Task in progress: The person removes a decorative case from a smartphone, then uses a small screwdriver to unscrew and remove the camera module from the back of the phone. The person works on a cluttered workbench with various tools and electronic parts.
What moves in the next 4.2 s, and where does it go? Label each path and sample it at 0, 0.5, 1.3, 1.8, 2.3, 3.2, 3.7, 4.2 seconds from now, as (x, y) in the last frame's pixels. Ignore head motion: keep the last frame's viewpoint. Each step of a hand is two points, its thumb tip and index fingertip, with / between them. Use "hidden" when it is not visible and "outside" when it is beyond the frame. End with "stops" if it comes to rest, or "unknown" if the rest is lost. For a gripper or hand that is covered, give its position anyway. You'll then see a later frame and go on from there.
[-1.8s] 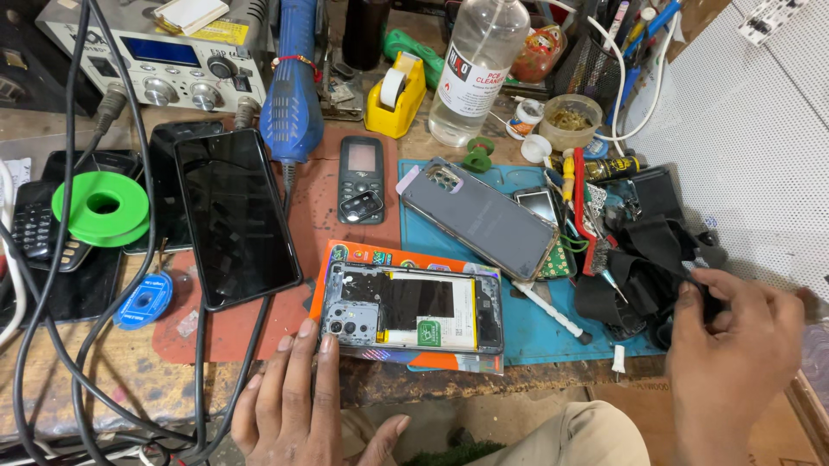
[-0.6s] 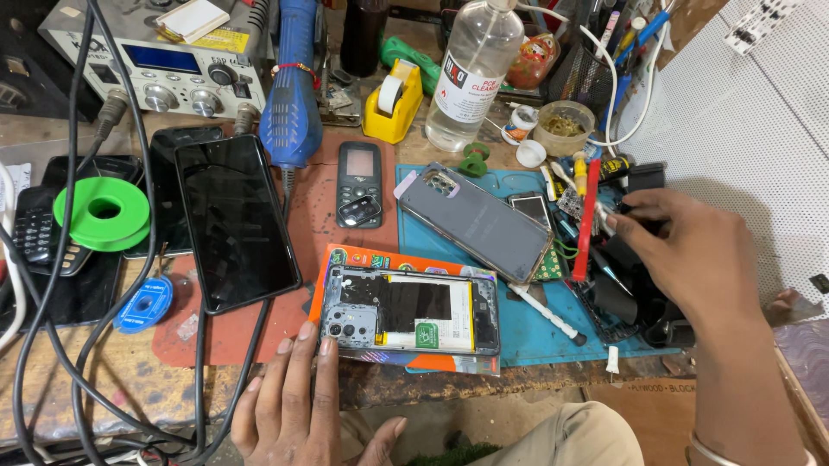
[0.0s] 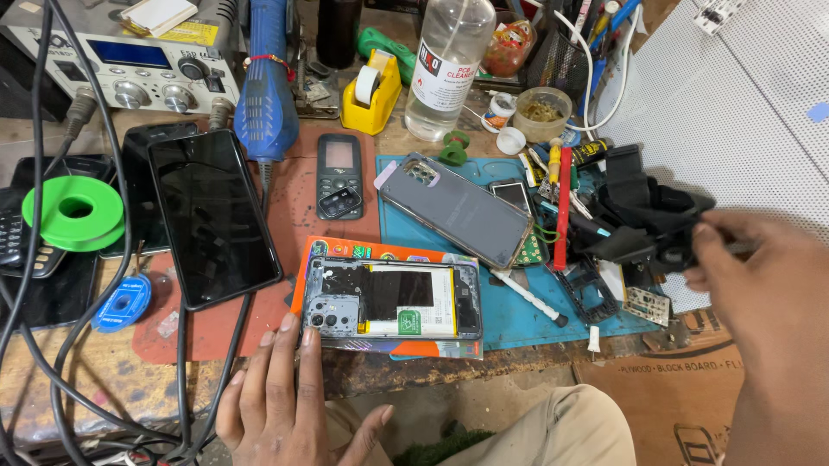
black elastic strap harness: (645, 217) (696, 95) (628, 214) stops
left hand: (384, 407)/(303, 333) (385, 405)/(303, 332) (384, 403)/(304, 334) (380, 400)/(309, 335) (384, 398)/(314, 336) (387, 405)/(319, 343) (424, 435)/(421, 422) (445, 434)/(450, 416)
right hand: (703, 228)/(710, 216) (814, 60)/(784, 67) (670, 251)/(675, 230) (670, 95)/(677, 91) (581, 6)/outside outside (543, 321)/(526, 319) (514, 344)/(503, 336)

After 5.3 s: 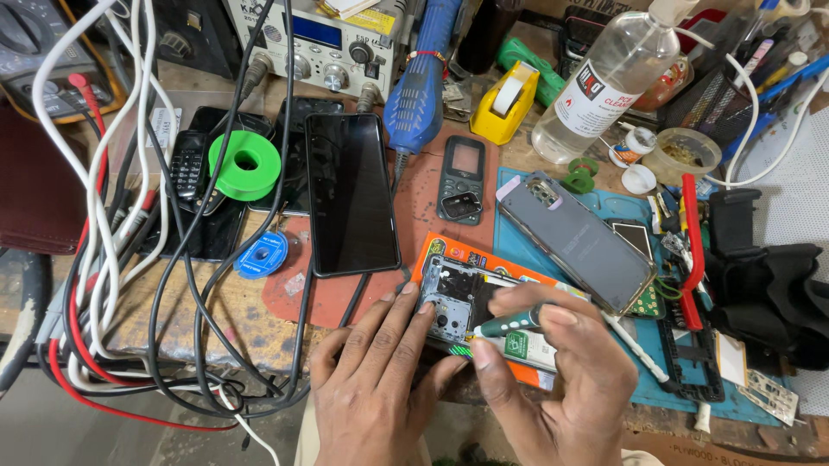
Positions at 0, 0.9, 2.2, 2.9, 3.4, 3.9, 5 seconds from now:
green precision screwdriver: (509, 322) (522, 301) (527, 299) (557, 293) (532, 296) (543, 299) (529, 307)
left hand: (455, 359)/(424, 306) (456, 392)/(414, 320) (468, 402)/(418, 322) (470, 403)/(421, 323) (469, 402)/(420, 323) (469, 402)/(419, 323) (457, 400)/(406, 323)
right hand: (492, 349)/(560, 296) (515, 322)/(586, 268) (511, 323)/(590, 269) (529, 329)/(622, 266) (515, 328)/(593, 268) (511, 332)/(604, 271) (506, 330)/(586, 281)

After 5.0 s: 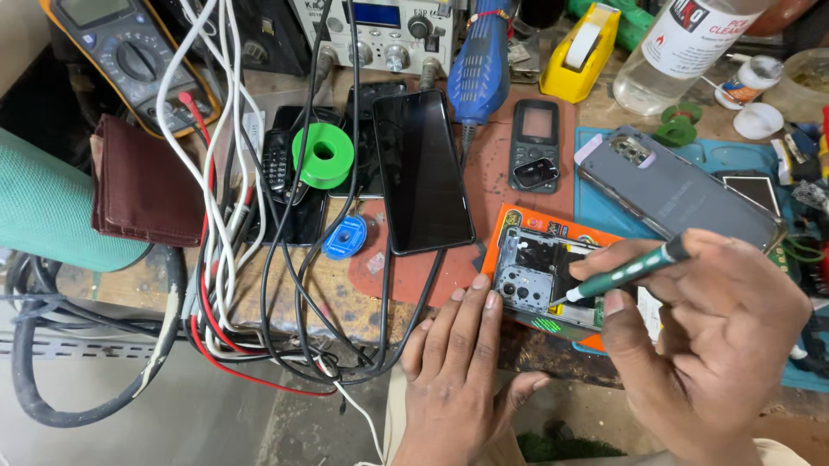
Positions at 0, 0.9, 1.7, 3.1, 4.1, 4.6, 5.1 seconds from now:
green precision screwdriver: (624, 273) (645, 273) (518, 273) (555, 269) (621, 239) (658, 227) (628, 231)
right hand: (597, 299)/(698, 239) (618, 306)/(723, 230) (551, 328)/(516, 187) (551, 305)/(567, 169) (591, 273)/(603, 218) (641, 246)/(748, 185) (599, 256)/(699, 200)

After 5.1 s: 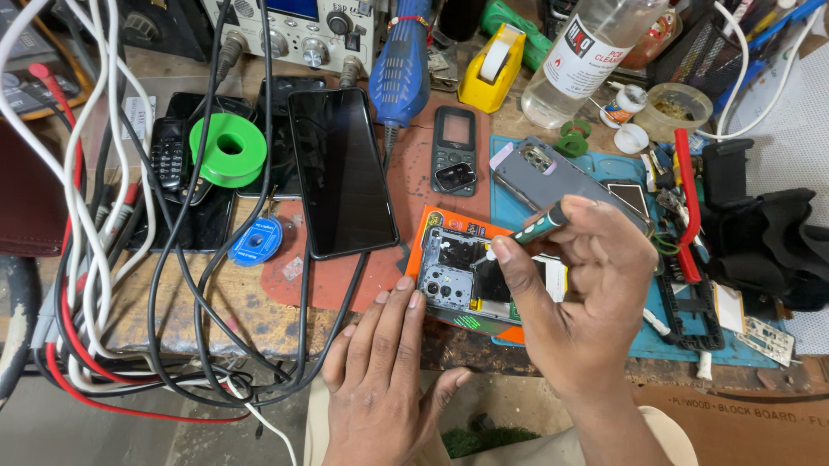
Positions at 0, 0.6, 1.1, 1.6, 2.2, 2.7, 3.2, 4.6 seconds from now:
green precision screwdriver: (528, 232) (516, 219) (513, 224) (515, 225) (526, 224) (530, 229) (533, 229) (525, 222)
left hand: (465, 368)/(409, 296) (461, 366)/(404, 298) (457, 373)/(400, 303) (457, 372)/(399, 302) (457, 373)/(399, 301) (460, 369)/(403, 296) (463, 371)/(404, 295) (447, 339)/(469, 188)
right hand: (505, 255)/(582, 204) (488, 247)/(554, 192) (485, 247)/(553, 181) (497, 250)/(564, 186) (495, 246)/(571, 194) (506, 254)/(580, 199) (505, 254)/(582, 203) (497, 251)/(577, 193)

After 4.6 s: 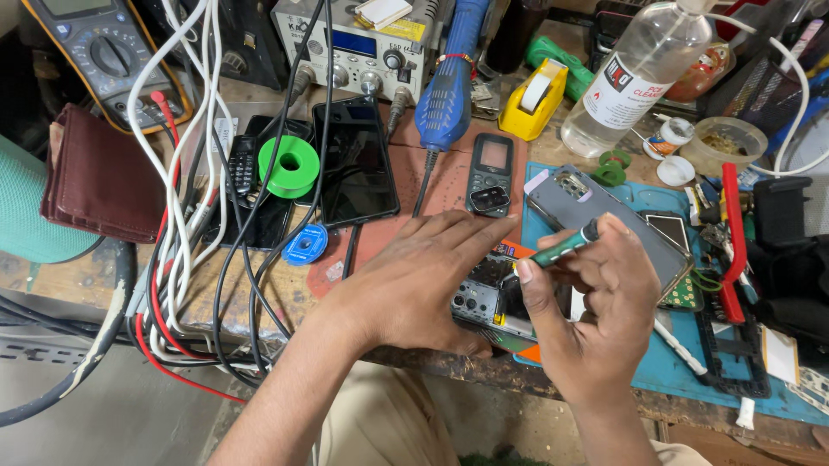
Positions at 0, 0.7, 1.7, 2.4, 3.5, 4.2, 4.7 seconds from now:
black elastic strap harness: (793, 265) (793, 265) (793, 265) (793, 265) outside (828, 196) (828, 196)
green precision screwdriver: (561, 249) (761, 221) (629, 211) (554, 160) hidden outside (771, 247)
gray phone back cover in clear case: (600, 217) (600, 217) (600, 218) (523, 167) (536, 177) stops
left hand: (476, 356)/(507, 213) (465, 352)/(502, 218) (462, 348)/(500, 231) (463, 348)/(502, 244) (460, 347)/(496, 238) stops
right hand: (532, 275)/(615, 224) (716, 248)/(762, 174) (582, 261)/(631, 155) (524, 205)/(556, 103) outside outside (740, 262)/(758, 261)

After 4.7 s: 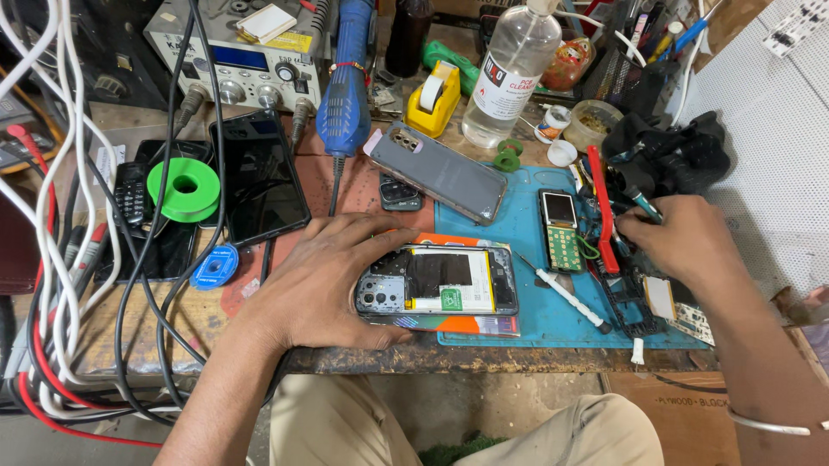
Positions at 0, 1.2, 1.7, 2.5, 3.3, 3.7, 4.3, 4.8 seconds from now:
green precision screwdriver: (646, 207) hidden hidden (662, 461) (468, 206) (449, 210) (435, 210) (443, 210)
metal tweezers: hidden (735, 197) (660, 288) (296, 366) (332, 351) (348, 345) (358, 347) (360, 346)
left hand: (392, 342)/(412, 233) (393, 341)/(409, 231) (402, 343)/(401, 205) (274, 343)/(303, 346) (334, 359)/(341, 363) (350, 355)/(353, 359) (362, 354)/(362, 347) (360, 356)/(361, 354)
right hand: (625, 224)/(639, 220) (768, 231)/(765, 241) (742, 343)/(730, 361) (591, 430)/(569, 434) (462, 221)/(521, 172) (444, 226)/(488, 180) (428, 222)/(464, 175) (436, 222)/(474, 171)

